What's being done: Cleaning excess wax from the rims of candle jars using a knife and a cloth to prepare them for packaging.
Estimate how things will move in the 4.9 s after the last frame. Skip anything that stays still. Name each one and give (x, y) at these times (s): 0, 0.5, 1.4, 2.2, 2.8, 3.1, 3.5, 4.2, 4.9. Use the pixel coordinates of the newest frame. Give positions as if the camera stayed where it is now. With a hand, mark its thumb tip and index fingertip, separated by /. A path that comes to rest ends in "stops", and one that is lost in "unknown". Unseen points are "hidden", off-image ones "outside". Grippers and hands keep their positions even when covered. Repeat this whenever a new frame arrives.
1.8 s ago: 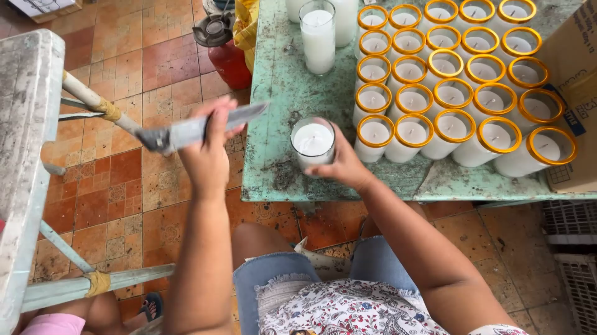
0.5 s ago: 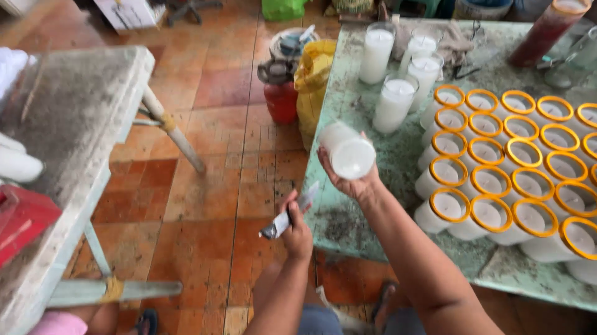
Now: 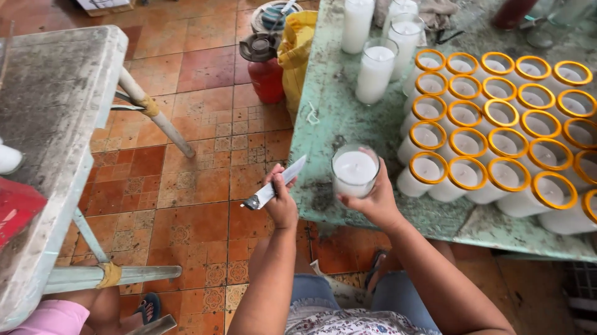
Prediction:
white candle in clear glass jar: (355, 174) (366, 181) stops
knife with dark handle: (275, 185) (275, 180) (275, 179) (277, 178) (277, 181) (283, 179) (283, 178) (306, 204) (347, 144)
left hand: (275, 176)/(276, 166) (273, 171)/(274, 163) (273, 170)/(275, 162) (275, 169)/(276, 162) (276, 171)/(278, 163) (282, 168)/(286, 162) (287, 170)/(290, 165) (313, 198)/(323, 192) (374, 142)/(373, 135)
right hand: (333, 199)/(360, 153) (350, 205)/(394, 150) (361, 175)/(363, 170) (357, 178)/(364, 172) (344, 128)/(351, 122) (319, 105)/(321, 103) (311, 87)/(308, 62) (378, 204)/(379, 203) (356, 201)/(406, 152)

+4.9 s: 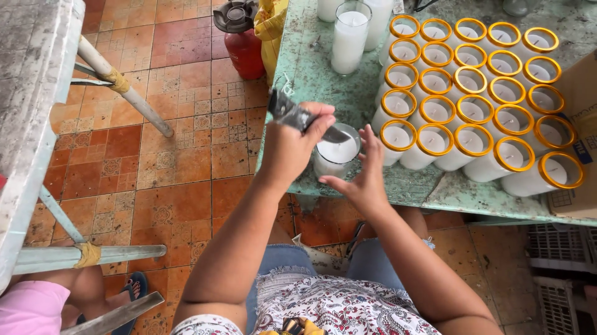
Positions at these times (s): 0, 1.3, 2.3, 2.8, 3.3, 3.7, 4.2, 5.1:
white candle in clear glass jar: (335, 153) (335, 153) (335, 153) (335, 153) (335, 153) (328, 168) (331, 226) (269, 250)
knife with dark handle: (308, 121) (265, 117) (305, 123) (304, 116) (309, 100) stops
light gray cloth: hidden hidden hidden hidden (491, 248) (435, 207) (382, 226) (339, 245)
left hand: (332, 117)/(332, 111) (263, 103)/(269, 99) (273, 149)/(272, 124) (302, 135)/(293, 128) (313, 177)/(307, 118) (340, 187)/(332, 151) (328, 269)/(333, 195) (271, 300)/(288, 209)
right hand: (322, 179)/(371, 128) (355, 149)/(361, 119) unknown

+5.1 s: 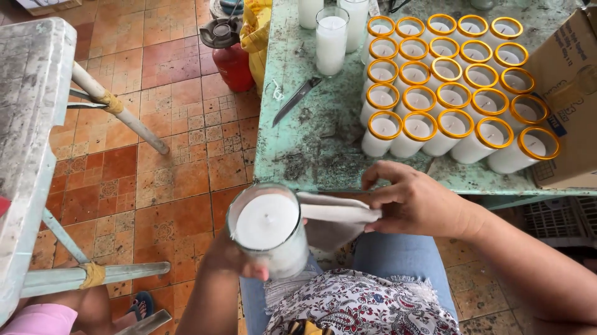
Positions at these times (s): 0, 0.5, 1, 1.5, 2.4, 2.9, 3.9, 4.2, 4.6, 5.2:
white candle in clear glass jar: (270, 231) (200, 155) (248, 211) (253, 217) (279, 191) (326, 143) (322, 147) stops
knife with dark handle: (296, 100) (296, 100) (296, 100) (296, 100) (296, 100) (296, 100) (270, 43) (226, 95) (237, 135) (305, 146)
light gray cloth: (334, 220) (317, 146) (308, 155) (307, 159) (310, 149) (307, 156) stops
left hand: (274, 274)/(284, 191) (247, 239)/(252, 178) (256, 232)/(248, 185) (260, 238)/(254, 192) (294, 221)/(273, 160) (312, 181)/(304, 147) (262, 65)/(261, 63) (241, 104)/(234, 100) (243, 137)/(246, 132) (308, 138)/(313, 125)
right hand: (363, 224)/(378, 210) (363, 120)/(359, 99) (361, 197)/(358, 199) (354, 192)/(358, 192) (319, 215)/(319, 160) (318, 169)/(331, 116) (311, 176)/(326, 133) stops

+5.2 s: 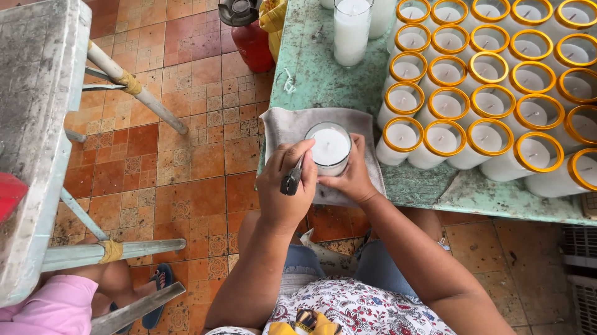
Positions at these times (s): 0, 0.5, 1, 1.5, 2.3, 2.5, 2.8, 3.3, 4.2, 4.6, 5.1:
knife with dark handle: (295, 173) (296, 169) (292, 158) (284, 150) (280, 123) (283, 112) (275, 104) (243, 97) (208, 134) (213, 140) (283, 150)
left hand: (308, 152)/(313, 138) (306, 152)/(312, 140) (304, 147)/(312, 136) (301, 141)/(307, 134) (299, 126)/(305, 122) (303, 119)/(309, 116) (282, 105)/(287, 97) (253, 90)/(254, 81) (219, 128)/(215, 116) (224, 135)/(224, 124) (307, 141)/(311, 134)
right hand: (313, 183)/(337, 139) (314, 183)/(336, 135) (320, 182)/(340, 124) (316, 183)/(344, 119) (325, 183)/(337, 121) (326, 184)/(337, 121) (324, 182)/(335, 120) (326, 183)/(337, 125) (319, 184)/(333, 128) stops

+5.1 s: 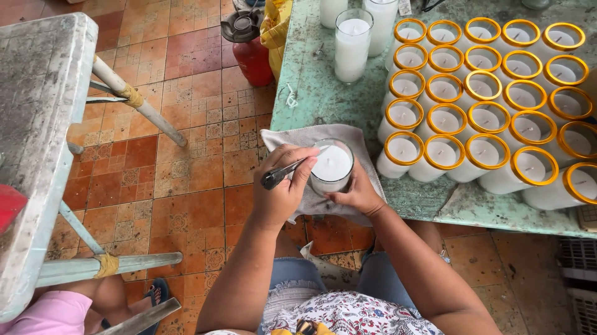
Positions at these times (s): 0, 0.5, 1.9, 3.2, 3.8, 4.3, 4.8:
knife with dark handle: (294, 166) (292, 156) (288, 155) (295, 158) (302, 162) (272, 140) (218, 161)
left hand: (314, 156)/(318, 149) (306, 152)/(313, 148) (306, 155)/(312, 151) (313, 158)/(318, 154) (321, 161)/(326, 157) (279, 139)/(285, 138) (228, 155)/(231, 151)

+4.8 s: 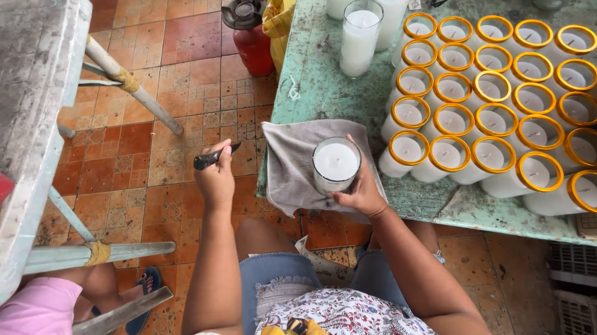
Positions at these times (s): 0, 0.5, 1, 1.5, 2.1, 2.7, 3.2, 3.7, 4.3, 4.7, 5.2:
white candle in clear glass jar: (336, 166) (338, 163) (339, 163) (337, 164) (337, 164) (335, 165) (335, 164) (335, 163) (326, 165) (320, 165) (317, 169)
knife with dark handle: (217, 155) (320, 139) (342, 132) (342, 132) (342, 132) (342, 132) (342, 132) (342, 132) (295, 155) (146, 184) (150, 251)
left hand: (228, 149)/(231, 144) (313, 153)/(313, 127) (324, 169)/(335, 150) (310, 172)/(326, 159) (302, 173)/(327, 167) (304, 171)/(316, 166) (303, 163)/(321, 165) (235, 126)/(229, 127) (304, 156)/(299, 151) (234, 160)/(227, 160) (255, 213)/(263, 209)
right hand: (326, 199)/(346, 139) (324, 193)/(351, 139) (323, 194)/(346, 145) (322, 194)/(344, 143) (322, 194)/(346, 140) (323, 193)/(344, 145) (321, 192)/(343, 144) (325, 193)/(349, 139) (317, 190)/(325, 138) (301, 195)/(288, 174) (316, 204)/(281, 181)

